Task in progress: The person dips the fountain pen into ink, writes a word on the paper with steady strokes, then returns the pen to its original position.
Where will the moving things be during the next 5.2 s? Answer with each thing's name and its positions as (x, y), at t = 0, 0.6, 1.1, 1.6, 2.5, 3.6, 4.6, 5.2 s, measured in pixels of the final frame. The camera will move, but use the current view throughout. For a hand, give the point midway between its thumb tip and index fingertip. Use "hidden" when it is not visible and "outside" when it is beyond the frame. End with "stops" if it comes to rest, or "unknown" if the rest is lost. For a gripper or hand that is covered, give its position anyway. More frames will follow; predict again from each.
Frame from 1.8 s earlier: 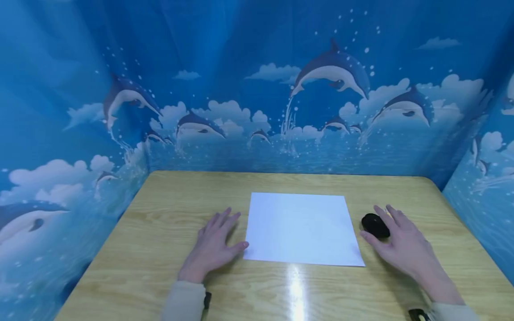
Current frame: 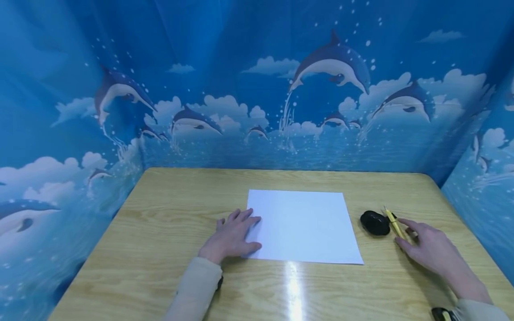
yellow fountain pen: (396, 226) (395, 224) (401, 223) (406, 221) (406, 223) (409, 227) (418, 233) (413, 235)
right hand: (398, 230) (398, 228) (404, 226) (407, 224) (406, 223) (406, 225) (402, 224) (395, 225)

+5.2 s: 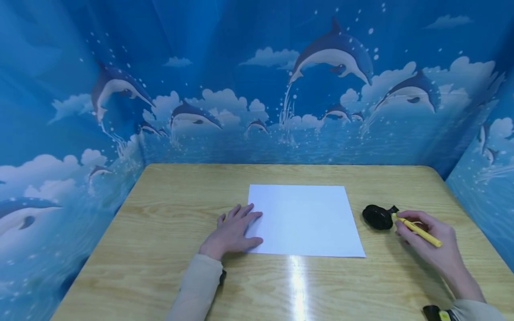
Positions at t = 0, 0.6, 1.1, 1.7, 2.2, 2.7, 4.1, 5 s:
yellow fountain pen: (416, 230) (417, 228) (414, 228) (405, 223) (402, 224) (400, 224) (378, 209) (337, 201)
right hand: (397, 220) (397, 218) (393, 219) (387, 219) (385, 221) (383, 223) (357, 203) (319, 198)

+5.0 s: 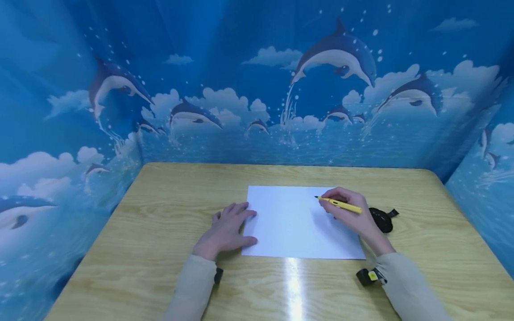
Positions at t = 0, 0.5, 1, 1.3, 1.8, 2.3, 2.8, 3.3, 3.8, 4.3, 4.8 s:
yellow fountain pen: (338, 203) (315, 202) (294, 199) (287, 200) (277, 199) (272, 199) (272, 199) (272, 199) (275, 199) (278, 199) (281, 199)
right hand: (320, 200) (298, 199) (280, 199) (272, 200) (263, 200) (258, 201) (258, 202) (259, 202) (262, 202) (265, 202) (268, 202)

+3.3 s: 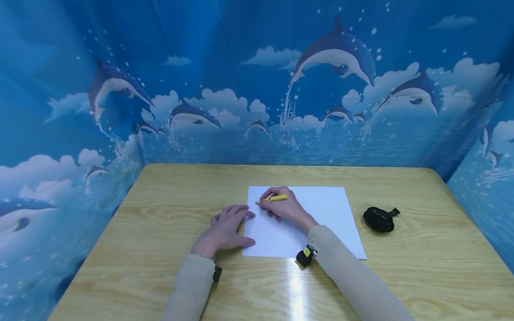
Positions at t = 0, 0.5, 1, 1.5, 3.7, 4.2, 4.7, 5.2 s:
yellow fountain pen: (272, 199) (275, 199) (278, 199) (282, 199) (294, 200) (298, 201) (301, 201) (304, 202)
right hand: (259, 203) (262, 203) (265, 203) (268, 202) (280, 204) (284, 203) (288, 204) (290, 204)

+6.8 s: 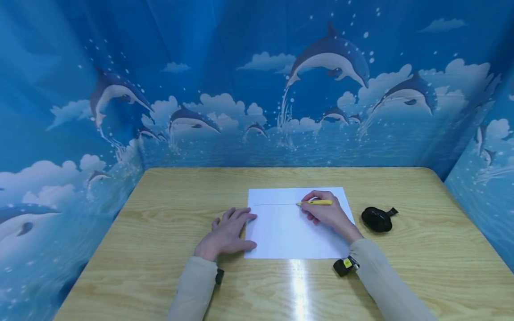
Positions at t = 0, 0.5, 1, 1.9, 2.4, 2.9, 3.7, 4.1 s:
yellow fountain pen: (316, 202) (319, 203) (323, 203) (329, 204) (332, 204) (335, 205) (339, 206) (342, 207)
right hand: (301, 205) (305, 204) (309, 204) (314, 205) (318, 204) (321, 205) (325, 205) (328, 206)

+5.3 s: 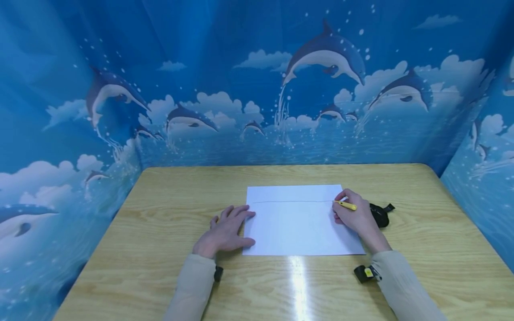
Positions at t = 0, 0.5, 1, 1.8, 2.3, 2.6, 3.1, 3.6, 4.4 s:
yellow fountain pen: (345, 204) (346, 205) (352, 195) (331, 187) (316, 188) (311, 186) stops
right hand: (334, 203) (338, 203) (339, 189) (317, 185) (303, 187) (299, 186) stops

